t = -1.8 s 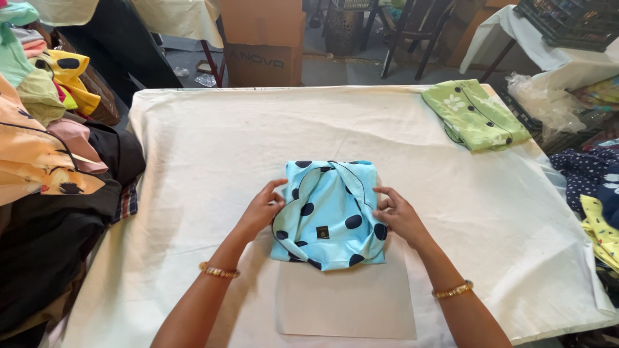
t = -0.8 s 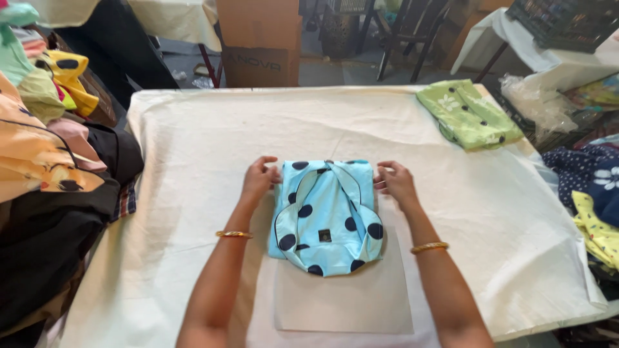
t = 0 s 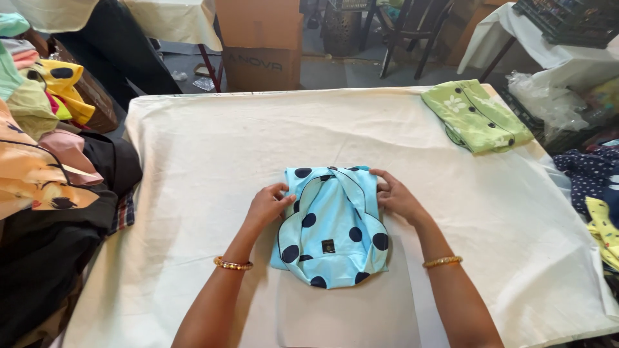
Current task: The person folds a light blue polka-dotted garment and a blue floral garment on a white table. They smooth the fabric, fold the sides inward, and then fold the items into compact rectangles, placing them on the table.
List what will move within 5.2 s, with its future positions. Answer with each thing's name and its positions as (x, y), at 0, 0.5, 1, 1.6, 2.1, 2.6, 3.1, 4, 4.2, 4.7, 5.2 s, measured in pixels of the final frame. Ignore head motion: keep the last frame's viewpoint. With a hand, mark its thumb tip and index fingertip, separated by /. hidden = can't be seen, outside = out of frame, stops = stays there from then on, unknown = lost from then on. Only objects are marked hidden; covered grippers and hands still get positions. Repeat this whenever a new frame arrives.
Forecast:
left hand: (294, 198)/(290, 197) (291, 192)/(285, 195) (294, 180)/(295, 168) (289, 183)/(291, 165) (292, 216)/(290, 198) (288, 196)/(291, 184) (323, 194)/(313, 168) (295, 162)/(294, 154) (293, 163)/(292, 154) (293, 190)/(283, 195) (294, 188)/(286, 194)
right hand: (377, 201)/(368, 172) (368, 208)/(363, 183) (373, 177)/(377, 165) (369, 189)/(374, 169) (374, 224)/(371, 200) (387, 202)/(382, 185) (342, 200)/(348, 173) (366, 175)/(371, 160) (366, 172)/(369, 160) (379, 195)/(370, 182) (374, 194)/(373, 180)

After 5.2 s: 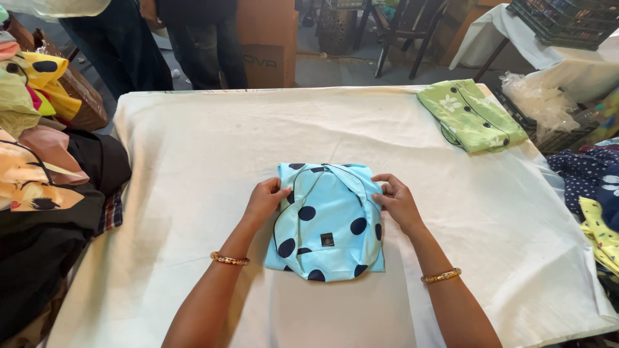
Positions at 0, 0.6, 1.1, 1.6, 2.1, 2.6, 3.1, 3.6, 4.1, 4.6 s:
light blue polka-dotted garment: (326, 219) (325, 218) (326, 220) (322, 208) (319, 200) (317, 200) (319, 204) stops
left hand: (290, 190)/(282, 196) (286, 187)/(288, 167) (296, 179)/(286, 169) (290, 167)/(284, 148) (320, 212)/(312, 180) (321, 225)/(316, 192) (272, 195)/(266, 176) (283, 192)/(281, 170) (281, 197)/(279, 175) (279, 197)/(278, 177)
right hand: (371, 196)/(370, 182) (364, 192)/(372, 174) (357, 185)/(366, 167) (346, 171)/(357, 148) (331, 220)/(337, 186) (333, 229)/(339, 196) (363, 205)/(367, 185) (358, 197)/(361, 180) (355, 198)/(350, 179) (354, 205)/(355, 181)

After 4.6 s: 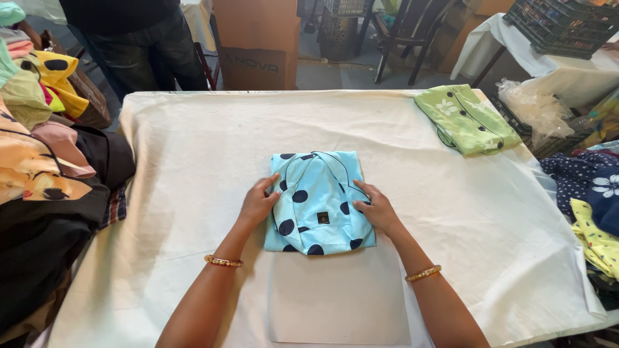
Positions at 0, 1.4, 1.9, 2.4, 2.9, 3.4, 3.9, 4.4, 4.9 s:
light blue polka-dotted garment: (319, 202) (319, 196) (316, 198) (318, 196) (316, 194) (240, 151) (195, 158) (193, 153) (191, 152)
left hand: (280, 193)/(279, 174) (285, 162)/(276, 155) (295, 173)/(292, 150) (279, 188)/(264, 165) (287, 189)/(286, 167) (212, 154)/(213, 113) (166, 168)/(147, 144) (186, 138)/(181, 121) (207, 144)/(202, 126)
right hand: (353, 201)/(354, 178) (339, 164)/(351, 148) (328, 187)/(333, 158) (352, 198)/(361, 175) (348, 196)/(344, 170) (287, 164)/(284, 122) (223, 166)/(227, 141) (208, 156)/(215, 122) (202, 165)/(213, 140)

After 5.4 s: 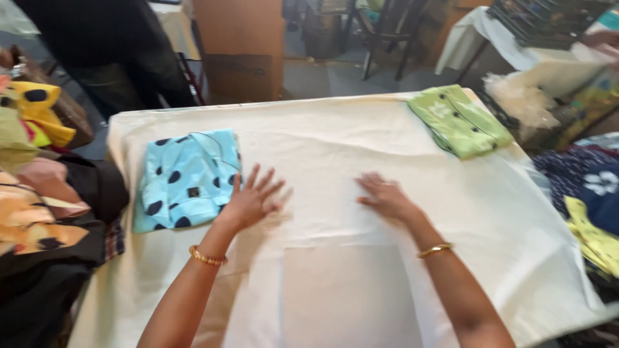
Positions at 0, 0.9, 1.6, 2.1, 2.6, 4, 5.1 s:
blue floral garment: hidden outside outside outside (540, 249) (369, 232) (360, 251)
left hand: (278, 201)/(279, 178) (301, 287)/(305, 249) (385, 278)/(386, 242) (377, 275)/(381, 247) (379, 234)/(378, 199) (259, 228)/(239, 196) (230, 269)/(231, 242)
right hand: (358, 201)/(357, 179) (544, 270)/(554, 254) outside outside (374, 288)/(349, 253) (460, 249)/(465, 202) (488, 233)/(484, 211)

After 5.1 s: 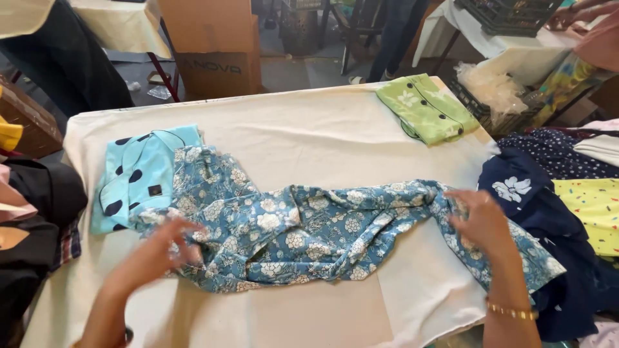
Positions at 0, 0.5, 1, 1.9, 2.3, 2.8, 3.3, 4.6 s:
blue floral garment: (324, 232) (309, 227) (285, 243) (318, 252) (315, 246) (300, 148) (301, 229) (312, 216)
left hand: (195, 252)/(197, 226) (152, 248)/(157, 234) unknown
right hand: (450, 214)/(447, 193) (533, 210)/(537, 207) (504, 176)/(499, 164) (559, 185)/(558, 170) (470, 194)/(468, 178) (526, 129)/(516, 116) (551, 227)/(536, 218) (469, 247)/(459, 238)

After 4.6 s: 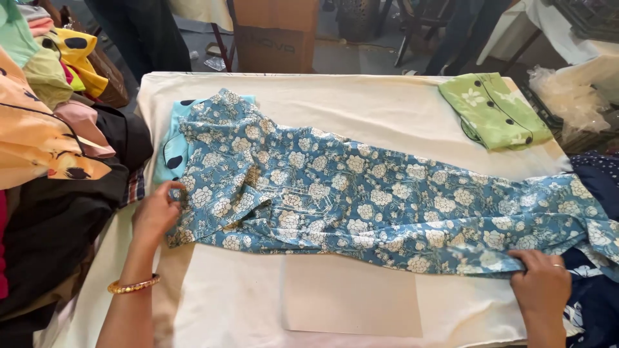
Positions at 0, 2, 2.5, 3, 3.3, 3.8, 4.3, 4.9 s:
blue floral garment: (363, 203) (330, 163) (308, 188) (309, 194) (309, 194) (305, 206) (313, 213) (314, 205)
left hand: (181, 204)/(177, 184) (139, 17)/outside (171, 51)/(157, 25) (175, 63)/(159, 38) (164, 46)/(149, 26) (175, 74)/(155, 56) (141, 240)/(146, 207) (133, 280)/(136, 259)
right hand: (522, 266)/(512, 255) (616, 138)/outside (460, 130)/(478, 105) (497, 132)/(491, 131) (523, 116)/(525, 112) (509, 131)/(507, 128) (535, 217)/(536, 203) (565, 258)/(561, 247)

